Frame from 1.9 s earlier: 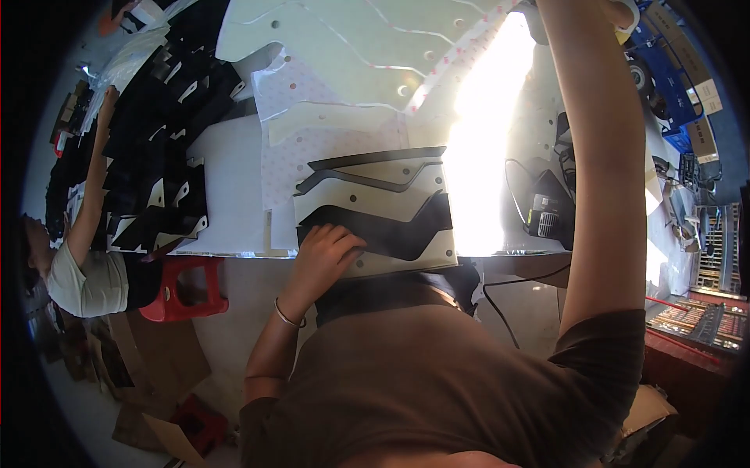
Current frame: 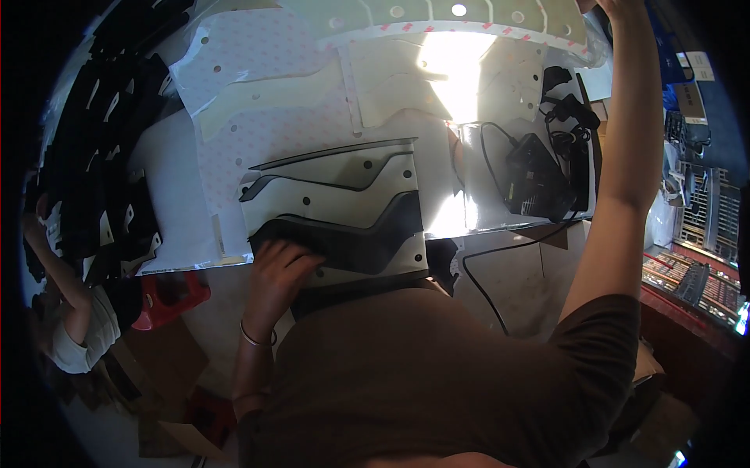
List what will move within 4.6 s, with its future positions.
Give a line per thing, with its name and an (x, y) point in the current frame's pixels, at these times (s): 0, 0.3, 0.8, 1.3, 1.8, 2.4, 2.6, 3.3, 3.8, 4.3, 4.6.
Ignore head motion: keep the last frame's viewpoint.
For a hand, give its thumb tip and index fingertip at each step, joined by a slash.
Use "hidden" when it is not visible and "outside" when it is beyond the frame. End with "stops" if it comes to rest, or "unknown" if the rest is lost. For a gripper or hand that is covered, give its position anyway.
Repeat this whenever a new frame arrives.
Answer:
sheet of die-cut white felt pads: hidden (467, 41) (451, 47) (451, 49) (237, 93) (225, 143) (230, 135) (225, 153) stops
white zigzag felt strip with two holes: hidden hidden (445, 81) (433, 82) (277, 117) (284, 129) (290, 125) (287, 125) (218, 177) (352, 312) (509, 251)
left hand: (314, 267)/(318, 260) (268, 167)/(291, 144) (371, 29)/(373, 17) (347, 35)/(348, 28) (185, 107)/(188, 100) (289, 95)/(307, 71) (289, 99)/(316, 73) (288, 96)/(323, 74) (264, 114)/(312, 88) (249, 143)/(258, 123) (270, 221)/(268, 205)

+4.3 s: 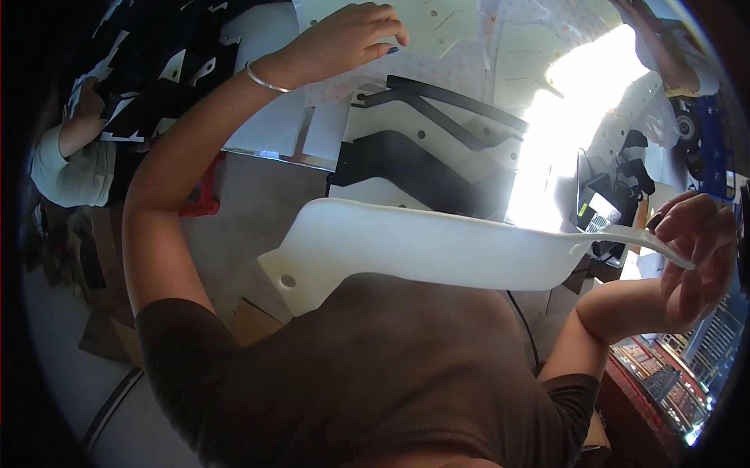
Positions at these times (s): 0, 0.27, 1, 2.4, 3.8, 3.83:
white zigzag felt strip with two holes: (469, 249) (555, 263) (392, 197) (413, 208) (403, 191) (403, 191)
left hand: (380, 61)/(400, 49) (362, 144)/(367, 129) (456, 223)/(452, 195) (448, 227)/(439, 200) (405, 218)/(400, 196) (404, 217)/(400, 196)
right hand: (666, 310)/(686, 275) (643, 366)/(638, 355) (551, 204)/(548, 194) (524, 186)/(522, 165) (496, 198)/(503, 197) (496, 198)/(503, 197)

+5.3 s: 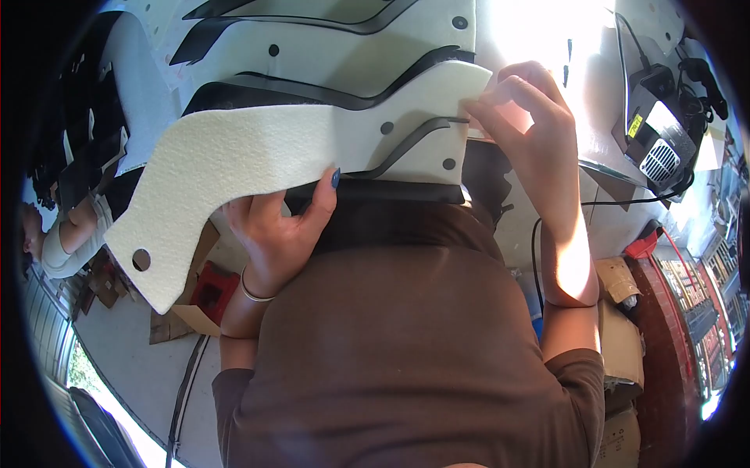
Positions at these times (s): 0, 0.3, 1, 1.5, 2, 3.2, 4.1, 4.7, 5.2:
white zigzag felt strip with two holes: (307, 143) (305, 143) (296, 149) (299, 145) (318, 125) (332, 96) (366, 94) (368, 106) (364, 114)
left hand: (328, 175)/(302, 159) (328, 175)/(305, 159) (310, 177)/(285, 156) (309, 169)/(286, 150) (327, 162)/(303, 150) (200, 150)/(190, 143) (233, 136)/(227, 133) (229, 152)/(209, 130) (233, 154)/(219, 152)
right hand: (472, 109)/(486, 104) (468, 112)/(484, 104) (459, 86)/(482, 83) (462, 79)/(487, 64) (440, 137)/(437, 110) (237, 99)/(209, 85) (269, 86)/(240, 78) (277, 88)/(247, 79) (284, 98)/(256, 93)

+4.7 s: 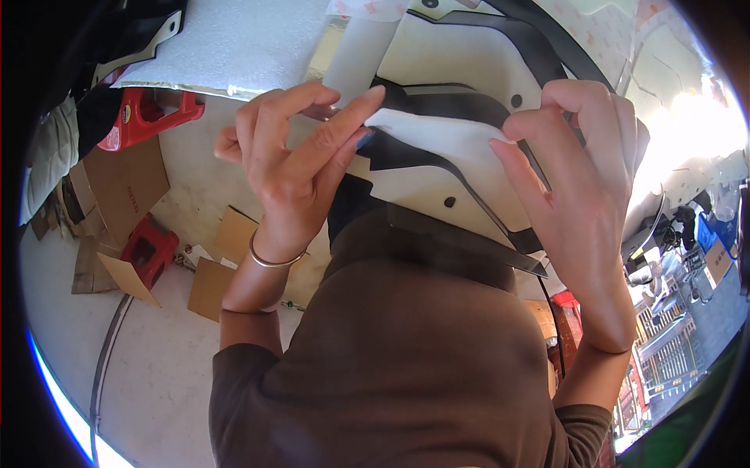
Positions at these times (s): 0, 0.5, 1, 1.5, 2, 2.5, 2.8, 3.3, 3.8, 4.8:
white zigzag felt strip with two holes: (480, 158) (467, 159) (471, 151) (472, 148) (476, 146) (477, 143) (474, 144) (474, 144) (468, 135) (682, 49)
left hand: (364, 145)/(374, 111) (350, 144)/(340, 135) (351, 142)/(342, 135) (354, 135)/(347, 124) (341, 137)/(337, 127) (382, 217)/(383, 131) (416, 258)/(457, 147) (485, 213)/(483, 115) (380, 152)/(378, 123) (572, 200)/outside
right hand: (512, 148)/(521, 133) (498, 152)/(502, 141) (493, 139)/(497, 130) (493, 133)/(495, 120) (496, 133)/(500, 119) (519, 156)/(506, 101) (445, 239)/(462, 173) (498, 251)/(516, 223) (415, 169)/(433, 143) unknown

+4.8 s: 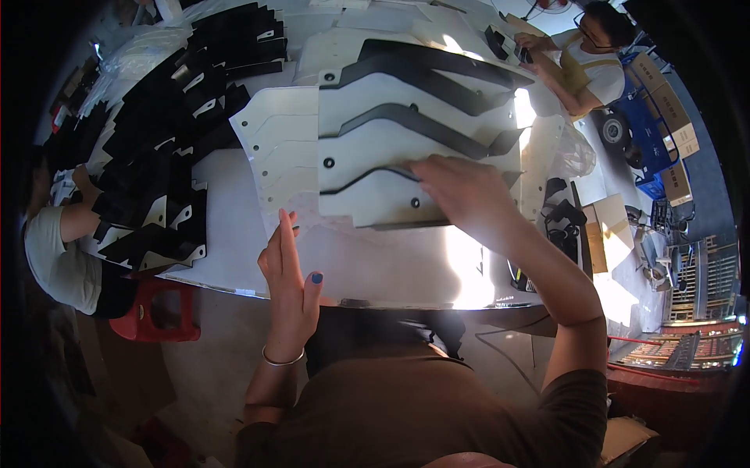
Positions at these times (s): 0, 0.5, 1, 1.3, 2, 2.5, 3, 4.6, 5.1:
black ribbed plastic panel with white pads: (416, 135) (404, 40) (355, 40) (355, 40) hidden hidden hidden hidden hidden
black ribbed plastic panel with wide bare center: (152, 228) (152, 228) (161, 237) (187, 271) (370, 276) stops
wide white curved felt strip with narrow end: hidden hidden hidden hidden hidden (503, 172) (495, 180) hidden (317, 246)
left hand: (318, 268)/(289, 214) (226, 290)/(222, 269) (129, 221)/(128, 210) (205, 321)/(203, 306) (448, 217)/(457, 204) (499, 136)/(505, 133) (476, 125)/(471, 120) (318, 277)/(322, 266) (343, 267)/(343, 254)
right hand: (423, 188)/(415, 162) (409, 54)/(409, 45) (388, 57)/(374, 48) (456, 144)/(439, 128) (535, 152)/(536, 149) (516, 144)/(518, 138) (520, 152)/(520, 145) unknown

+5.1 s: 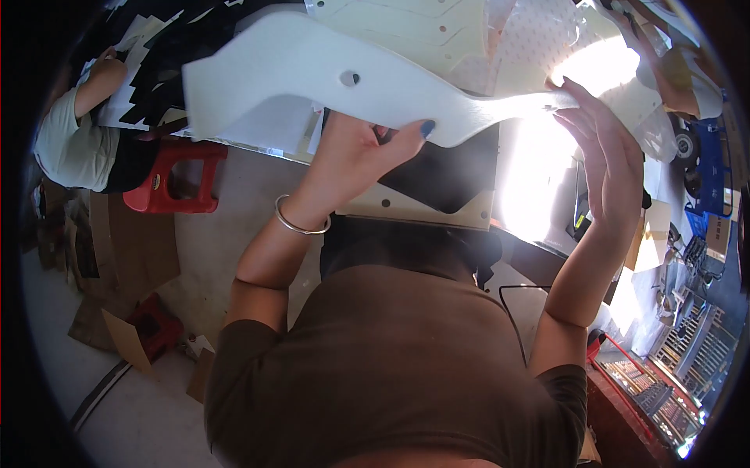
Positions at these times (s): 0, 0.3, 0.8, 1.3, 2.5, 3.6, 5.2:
wide white curved felt strip with narrow end: (387, 91) (283, 82) (367, 122) (389, 131) (402, 164) (400, 165) (398, 153)
left hand: (415, 125)/(418, 110) (236, 123)/(250, 74) (374, 149)/(377, 117) (413, 158)/(412, 136) (431, 175)/(432, 157) (435, 179)/(429, 159) (431, 177)/(425, 166)
right hand: (604, 110)/(601, 76) (499, 158)/(493, 142) (507, 152)/(504, 135) (497, 149)/(499, 149) (487, 156)/(495, 155) (487, 167)/(487, 160) (488, 157)/(491, 141)

